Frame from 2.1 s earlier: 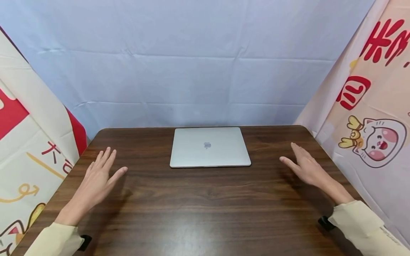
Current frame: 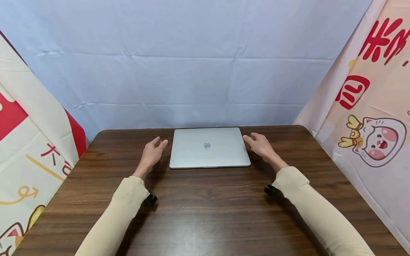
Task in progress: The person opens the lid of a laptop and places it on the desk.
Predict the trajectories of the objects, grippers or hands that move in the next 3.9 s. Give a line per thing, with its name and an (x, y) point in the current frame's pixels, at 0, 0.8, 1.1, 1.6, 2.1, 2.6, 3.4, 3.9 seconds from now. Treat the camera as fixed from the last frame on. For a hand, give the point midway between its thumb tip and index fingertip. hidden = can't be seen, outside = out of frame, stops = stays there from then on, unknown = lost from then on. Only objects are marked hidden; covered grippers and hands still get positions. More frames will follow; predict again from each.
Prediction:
left hand: (167, 138) (175, 141) (176, 142) stops
right hand: (252, 134) (248, 139) (245, 144) (244, 142) (244, 144) (243, 145) (246, 139) (248, 141)

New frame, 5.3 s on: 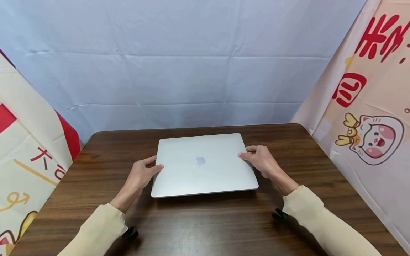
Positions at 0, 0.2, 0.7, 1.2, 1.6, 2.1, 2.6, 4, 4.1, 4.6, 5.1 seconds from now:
silver laptop: (202, 164) (202, 167) (202, 176) (203, 186) (204, 190) (204, 191) stops
left hand: (165, 160) (164, 164) (163, 172) (164, 182) (165, 184) (166, 187) (165, 189) (165, 191) (165, 191) (167, 195) (172, 200)
right hand: (246, 151) (246, 154) (247, 163) (248, 173) (249, 177) (248, 182) (247, 184) (248, 185) (247, 183) (242, 180) (235, 189)

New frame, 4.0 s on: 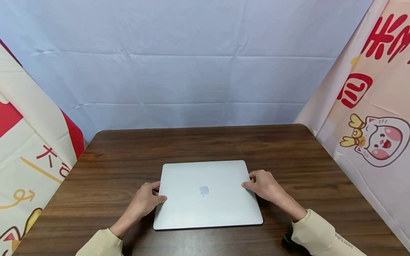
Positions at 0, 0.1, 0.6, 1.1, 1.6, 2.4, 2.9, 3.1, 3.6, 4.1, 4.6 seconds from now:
left hand: (168, 190) (168, 190) (170, 195) (175, 200) (180, 205) (182, 212) stops
right hand: (251, 186) (250, 183) (245, 180) (238, 189) (228, 199) (215, 213) (216, 217) (217, 218) (219, 220) (220, 220) (221, 217)

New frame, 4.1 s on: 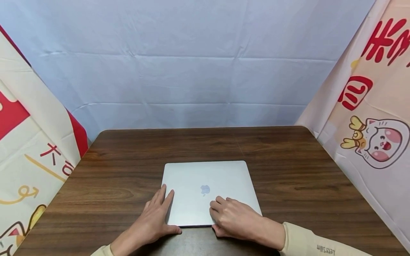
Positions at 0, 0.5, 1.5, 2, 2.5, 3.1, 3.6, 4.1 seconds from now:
left hand: (183, 210) (177, 207) (173, 204) (174, 210) (173, 208) (170, 206) stops
right hand: (221, 219) (222, 216) (218, 209) (219, 204) (219, 194) (219, 177) (218, 160) (217, 150)

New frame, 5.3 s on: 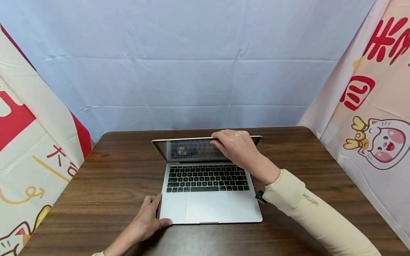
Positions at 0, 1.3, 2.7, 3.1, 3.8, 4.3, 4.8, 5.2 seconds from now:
silver laptop: (208, 181) (208, 173) (208, 169) stops
right hand: (216, 141) (215, 124) (216, 116) stops

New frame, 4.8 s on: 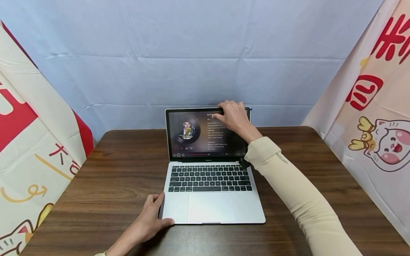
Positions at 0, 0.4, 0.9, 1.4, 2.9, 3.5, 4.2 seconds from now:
right hand: (219, 112) (220, 113) (224, 110) (233, 108) (243, 108) (245, 107) (248, 107)

